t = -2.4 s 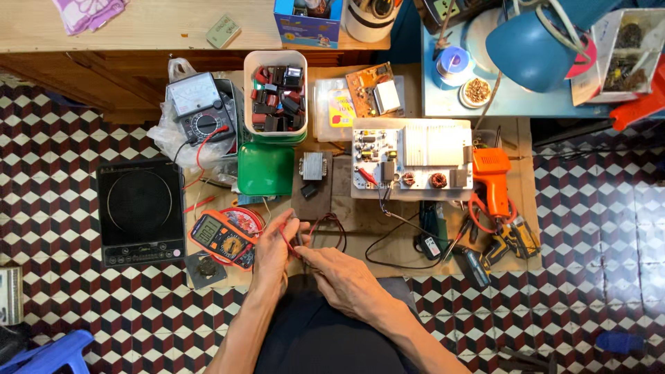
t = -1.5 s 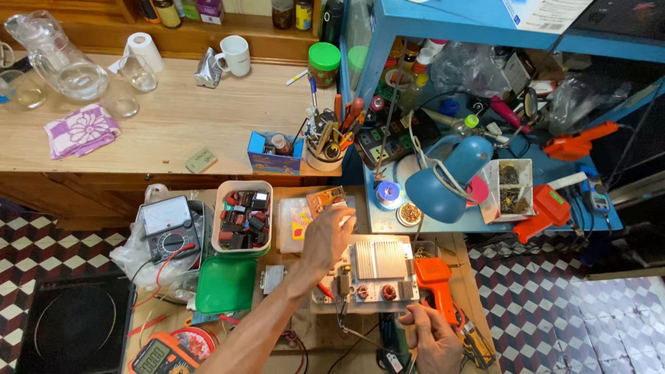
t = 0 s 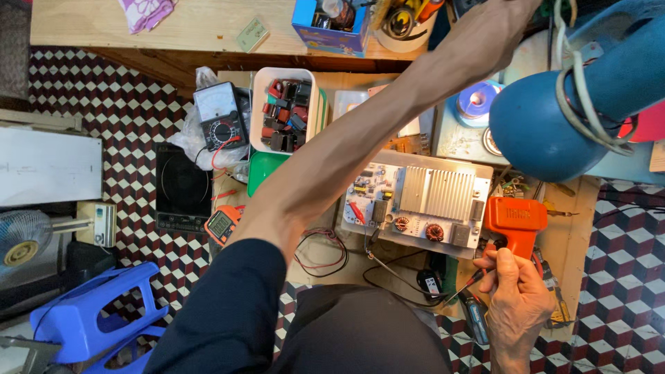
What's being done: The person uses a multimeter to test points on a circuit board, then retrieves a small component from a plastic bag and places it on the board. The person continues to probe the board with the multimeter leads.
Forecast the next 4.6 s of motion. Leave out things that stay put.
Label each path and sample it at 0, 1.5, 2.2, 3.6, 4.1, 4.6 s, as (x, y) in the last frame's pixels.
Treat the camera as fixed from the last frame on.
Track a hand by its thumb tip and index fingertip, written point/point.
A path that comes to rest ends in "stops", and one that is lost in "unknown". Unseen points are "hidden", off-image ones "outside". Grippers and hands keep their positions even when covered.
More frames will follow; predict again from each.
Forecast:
red multimeter probe: hidden (339, 268) (389, 263) (402, 193) (401, 188) (398, 193)
black multimeter probe: (471, 280) (321, 270) (286, 249) (320, 169) stops
right hand: (504, 254)/(489, 257) (324, 287)/(330, 261) (384, 288)/(391, 262) (406, 212)/(415, 200) (406, 210)/(415, 198) (406, 212)/(413, 203)

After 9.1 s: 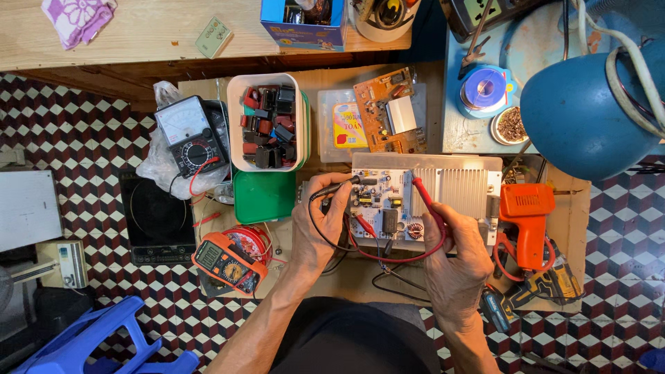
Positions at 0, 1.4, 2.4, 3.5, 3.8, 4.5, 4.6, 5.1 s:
red multimeter probe: (423, 192) (409, 199) (416, 191) (415, 186) (415, 183) (413, 186) (411, 186) (398, 182)
black multimeter probe: (337, 187) (334, 188) (324, 176) (319, 176) (320, 176) (320, 177) (320, 178) (335, 177)
left hand: (346, 187)/(343, 179) (345, 190)/(342, 182) (325, 182)/(324, 171) (319, 182)/(324, 171) (321, 181)/(326, 171) (322, 182)/(329, 173) (324, 183)/(329, 173) (342, 182)/(340, 168)
right hand: (424, 220)/(435, 205) (408, 224)/(418, 206) (421, 219)/(430, 202) (422, 216)/(431, 199) (424, 212)/(432, 197) (420, 214)/(429, 198) (419, 214)/(428, 199) (407, 202)/(414, 188)

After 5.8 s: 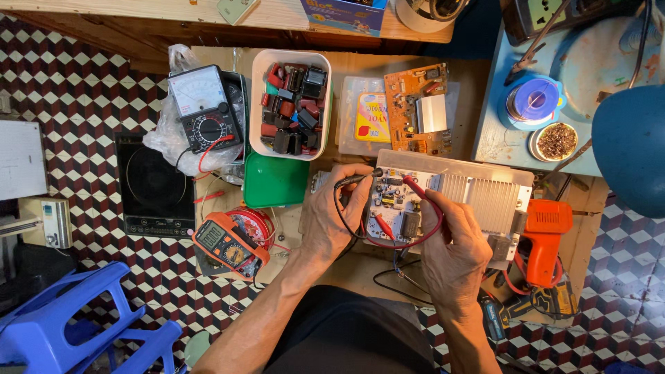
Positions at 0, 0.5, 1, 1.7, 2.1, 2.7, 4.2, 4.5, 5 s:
red multimeter probe: (416, 188) (409, 187) (410, 188) (409, 186) (409, 186) (410, 185) (403, 176) (407, 184) (409, 185)
black multimeter probe: (359, 178) (362, 180) (363, 181) (369, 182) (370, 180) (375, 180) (364, 169) (356, 172) (367, 177)
left hand: (369, 183)/(364, 170) (373, 186)/(368, 172) (373, 187)/(368, 173) (376, 187)/(373, 172) (378, 186)/(376, 173) (385, 184)/(383, 173) (373, 174)/(366, 163) (365, 175)/(361, 165) (375, 182)/(371, 168)
right hand: (425, 204)/(431, 192) (421, 204)/(427, 192) (423, 203)/(428, 192) (417, 203)/(420, 189) (418, 204)/(421, 189) (420, 204)/(424, 190) (418, 193)/(420, 186) (422, 202)/(425, 190) (421, 202)/(425, 190)

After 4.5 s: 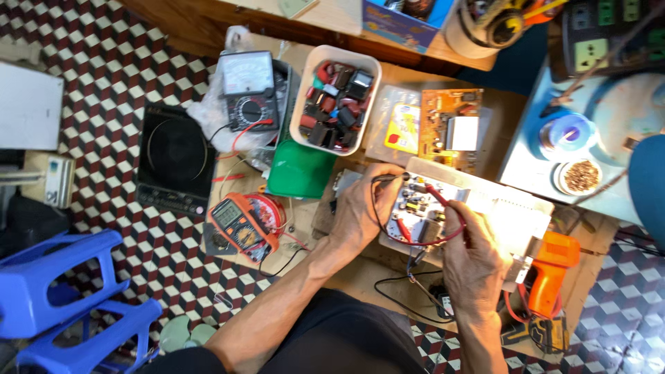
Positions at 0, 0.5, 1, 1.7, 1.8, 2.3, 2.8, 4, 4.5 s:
red multimeter probe: (437, 196) (440, 197) (441, 197) (434, 190) (432, 188) (434, 186) (435, 185) (443, 179) (416, 249)
black multimeter probe: (390, 178) (400, 184) (406, 184) (404, 176) (403, 175) (407, 172) (411, 171) (382, 191) (333, 255)
left hand: (398, 182)/(396, 171) (407, 190)/(405, 177) (413, 191)/(411, 179) (412, 182)/(407, 171) (412, 182)/(407, 169) (414, 180)/(409, 166) (414, 174)/(411, 160) (386, 199)/(382, 185) (341, 261)/(336, 249)
right hand: (449, 215)/(454, 206) (450, 215)/(455, 205) (451, 215)/(455, 203) (447, 208)/(448, 202) (446, 207)/(447, 203) (448, 204)/(450, 200) (449, 200)/(452, 195) (458, 196)/(460, 188) (422, 263)/(423, 251)

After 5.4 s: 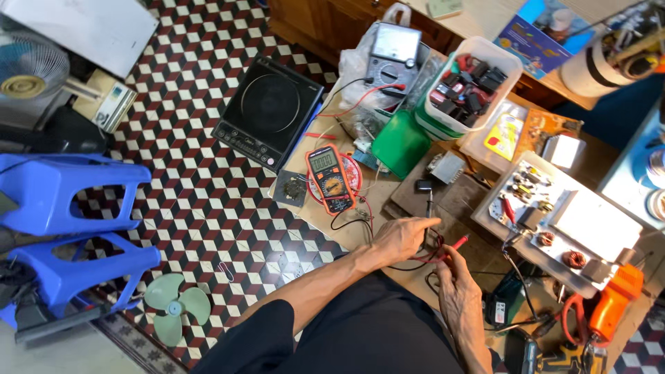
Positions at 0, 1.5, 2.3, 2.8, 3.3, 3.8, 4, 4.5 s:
red multimeter probe: (456, 246) (571, 192) (567, 191) (568, 191) (565, 194) (552, 190) (551, 190) (546, 192)
black multimeter probe: (429, 211) (537, 171) (534, 174) (533, 173) (537, 179) stops
left hand: (420, 233)/(435, 219) (540, 178)/(544, 165) (538, 182)/(544, 167) (539, 180)/(542, 167) (544, 185)/(546, 174) (534, 183)/(544, 167) stops
right hand: (442, 263)/(446, 247) (579, 209)/(584, 202) (570, 209)/(577, 200) (570, 209)/(577, 200) (570, 211)/(577, 203) (560, 202)/(561, 200) (559, 203)/(560, 200) (555, 207)/(555, 205)

